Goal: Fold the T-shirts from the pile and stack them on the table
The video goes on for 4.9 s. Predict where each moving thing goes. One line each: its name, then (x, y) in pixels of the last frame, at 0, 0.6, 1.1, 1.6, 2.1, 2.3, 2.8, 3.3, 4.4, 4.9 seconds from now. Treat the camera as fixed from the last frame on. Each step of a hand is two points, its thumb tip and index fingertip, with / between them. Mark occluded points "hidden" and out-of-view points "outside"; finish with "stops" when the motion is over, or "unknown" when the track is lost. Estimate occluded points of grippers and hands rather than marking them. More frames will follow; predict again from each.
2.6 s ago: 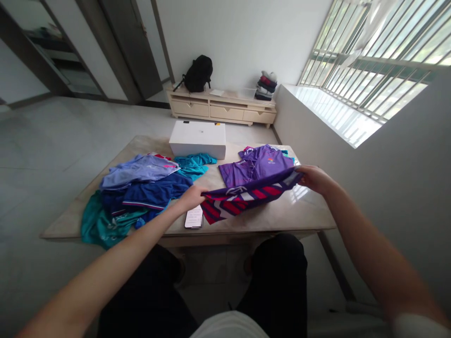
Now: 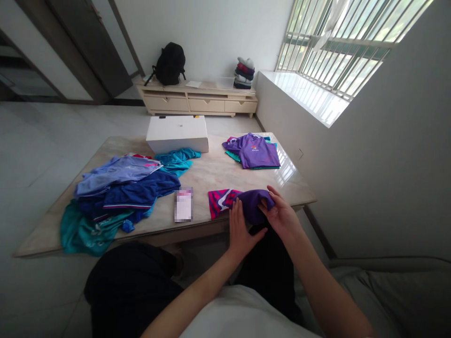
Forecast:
purple jersey with pink pattern: (245, 204) (251, 184) (260, 101) (255, 145) (250, 150) stops
lavender T-shirt: (118, 174) (118, 174) (118, 174) (118, 174) (118, 174) (118, 174) (125, 171) (134, 139) (230, 155) (235, 183)
left hand: (263, 228)/(240, 201) (233, 159)/(237, 159) (245, 96)/(248, 98) (246, 167)/(250, 162) (200, 189)/(203, 183) (131, 189)/(129, 181) (115, 174)/(114, 173) (116, 108)/(122, 105) (146, 108)/(149, 123) (160, 130)/(160, 124)
right hand: (269, 194)/(268, 186) (279, 161)/(278, 157) (287, 98)/(282, 97) (270, 160)/(274, 156) (269, 174)/(270, 171) (267, 199)/(267, 196) (263, 210)/(263, 207) (241, 202)/(241, 196) (296, 156)/(290, 149) (295, 153)/(290, 158)

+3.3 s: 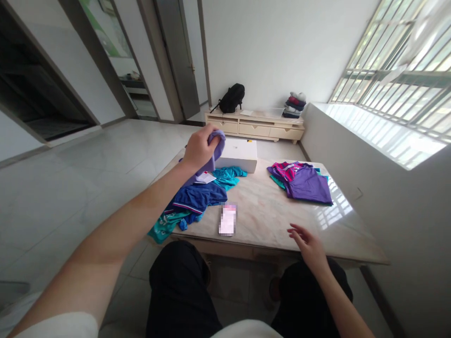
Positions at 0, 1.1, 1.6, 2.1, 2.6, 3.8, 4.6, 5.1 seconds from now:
lavender T-shirt: (210, 156) (287, 182) (289, 211) (307, 202) (300, 172) (304, 217) (301, 199) (299, 205)
left hand: (218, 137)/(220, 135) (245, 142)/(240, 151) (257, 160)/(248, 152) (237, 162)/(235, 162) (261, 124)/(259, 121) (261, 239)/(268, 236) (272, 200)/(273, 193) (266, 218)/(267, 207)
right hand: (293, 232)/(291, 226) (376, 200)/(365, 190) (378, 197)/(367, 201) outside/(438, 159) (416, 130)/(425, 139) (385, 259)/(373, 252) (351, 200)/(352, 193) (361, 230)/(367, 232)

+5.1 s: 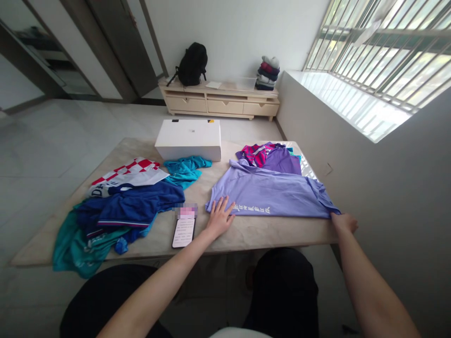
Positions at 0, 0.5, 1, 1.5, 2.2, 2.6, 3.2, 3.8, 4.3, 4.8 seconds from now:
lavender T-shirt: (271, 192) (264, 219) (230, 229) (227, 230) (244, 281) (284, 130) (282, 136) (258, 161) (241, 141) (267, 156)
left hand: (234, 216)/(235, 203) (228, 243)/(228, 226) (213, 252)/(216, 243) (222, 247)/(227, 234) (211, 219)/(221, 214) (252, 119)/(249, 119) (236, 85)/(233, 86) (209, 99)/(205, 100) (228, 100)/(224, 100) (301, 180)/(302, 167)
right hand: (330, 212)/(335, 213) (330, 187)/(333, 187) (217, 243)/(217, 229) unknown

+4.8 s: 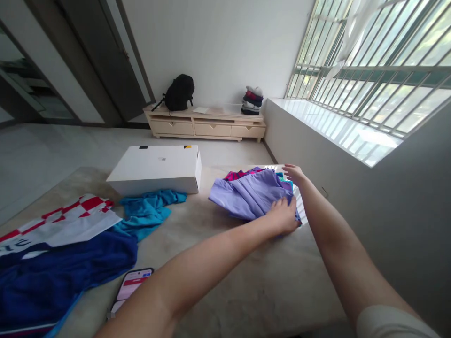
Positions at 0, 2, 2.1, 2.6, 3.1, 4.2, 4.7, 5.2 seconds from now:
lavender T-shirt: (252, 194) (251, 209) stops
red and white checkered jersey: (60, 223) (60, 223) (60, 223) (47, 232) (8, 217) (179, 330) hidden hidden
left hand: (300, 221)/(299, 201) (26, 293)/(33, 284) (16, 283)/(27, 271) (47, 252)/(44, 251) outside unknown

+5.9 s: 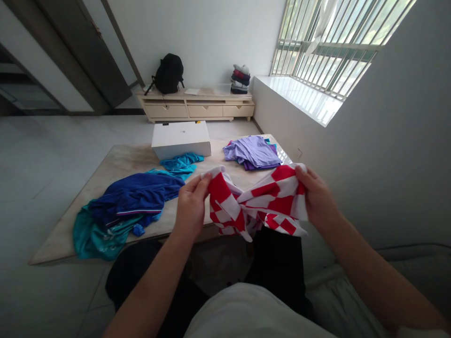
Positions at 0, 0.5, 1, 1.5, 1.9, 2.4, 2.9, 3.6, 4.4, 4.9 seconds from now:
red and white checkered jersey: (255, 201) (273, 184) (270, 174) (274, 75) (264, 186) (255, 201) (256, 206) (226, 210) (228, 219) (254, 168)
left hand: (211, 174)/(217, 175) (194, 157)/(192, 162) (195, 141)/(201, 146) (217, 17)/(207, 16) (227, 187)/(224, 182) (229, 232)/(218, 217) (220, 238)/(241, 238) (225, 249)/(232, 247) (230, 258)/(233, 248) (219, 136)/(233, 139)
right hand: (295, 166)/(293, 170) (366, 153)/(366, 144) (372, 147)/(379, 123) outside (320, 187)/(318, 178) (312, 223)/(313, 216) (309, 208)/(316, 197) (234, 268)/(221, 237) (245, 253)/(239, 254) unknown

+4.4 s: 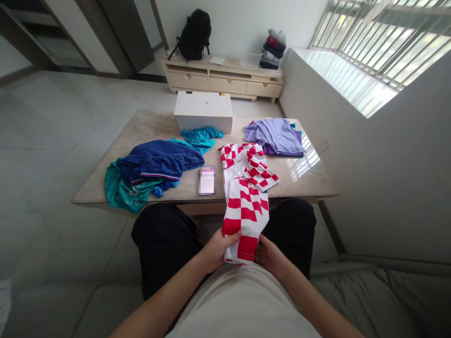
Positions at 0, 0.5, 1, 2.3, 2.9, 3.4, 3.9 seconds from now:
red and white checkered jersey: (245, 197) (296, 144) (317, 21) (275, 162) (266, 162) (265, 164) (273, 148)
left hand: (245, 232)/(246, 225) (264, 98)/(276, 106) outside (260, 162)/(254, 156) (261, 182)/(263, 174) (254, 150)/(254, 146) (258, 132)/(257, 131)

